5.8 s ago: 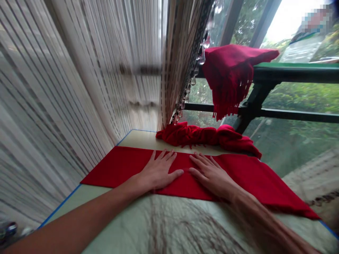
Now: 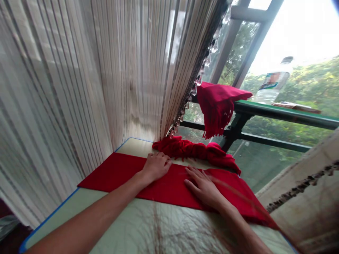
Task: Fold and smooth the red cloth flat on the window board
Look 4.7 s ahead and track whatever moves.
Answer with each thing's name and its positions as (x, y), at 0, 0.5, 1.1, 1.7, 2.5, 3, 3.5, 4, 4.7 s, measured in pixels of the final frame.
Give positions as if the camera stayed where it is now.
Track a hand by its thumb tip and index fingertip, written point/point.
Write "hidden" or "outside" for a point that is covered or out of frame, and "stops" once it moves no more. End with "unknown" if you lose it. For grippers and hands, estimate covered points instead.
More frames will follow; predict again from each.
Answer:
left hand: (172, 161)/(170, 160) (157, 172)/(161, 162) (160, 175)/(161, 162) stops
right hand: (185, 181)/(186, 169) (171, 179)/(172, 169) (191, 189)/(193, 176) (174, 176)/(174, 166) (180, 175)/(183, 162) (176, 177)/(178, 164) (176, 177)/(178, 166) (175, 175)/(178, 163) (172, 177)/(175, 166)

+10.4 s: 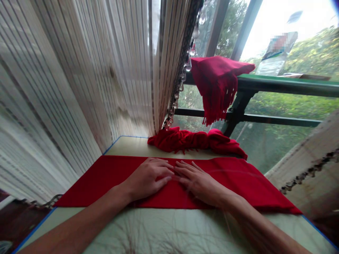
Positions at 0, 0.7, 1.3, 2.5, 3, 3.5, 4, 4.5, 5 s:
left hand: (171, 179)/(176, 176) (169, 173)/(170, 159) (171, 178)/(166, 159) unknown
right hand: (179, 181)/(171, 171) (176, 180)/(173, 164) (184, 172)/(184, 158) (184, 175)/(184, 161) (184, 174)/(183, 160) (187, 172)/(187, 160) (184, 172)/(184, 159) (185, 170)/(183, 161) (188, 170)/(186, 161)

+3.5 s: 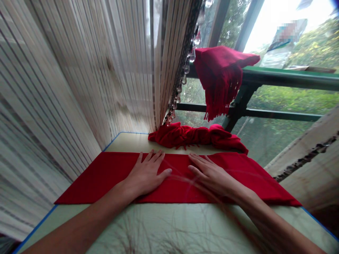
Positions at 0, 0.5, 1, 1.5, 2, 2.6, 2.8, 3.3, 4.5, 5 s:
right hand: (189, 167)/(188, 155) (186, 167)/(185, 155) (188, 165)/(185, 156) (190, 165)/(188, 156) (191, 162)/(189, 155) (189, 162)/(198, 174) (186, 166)/(198, 179) (178, 187)/(194, 189) (199, 167)/(207, 178) unknown

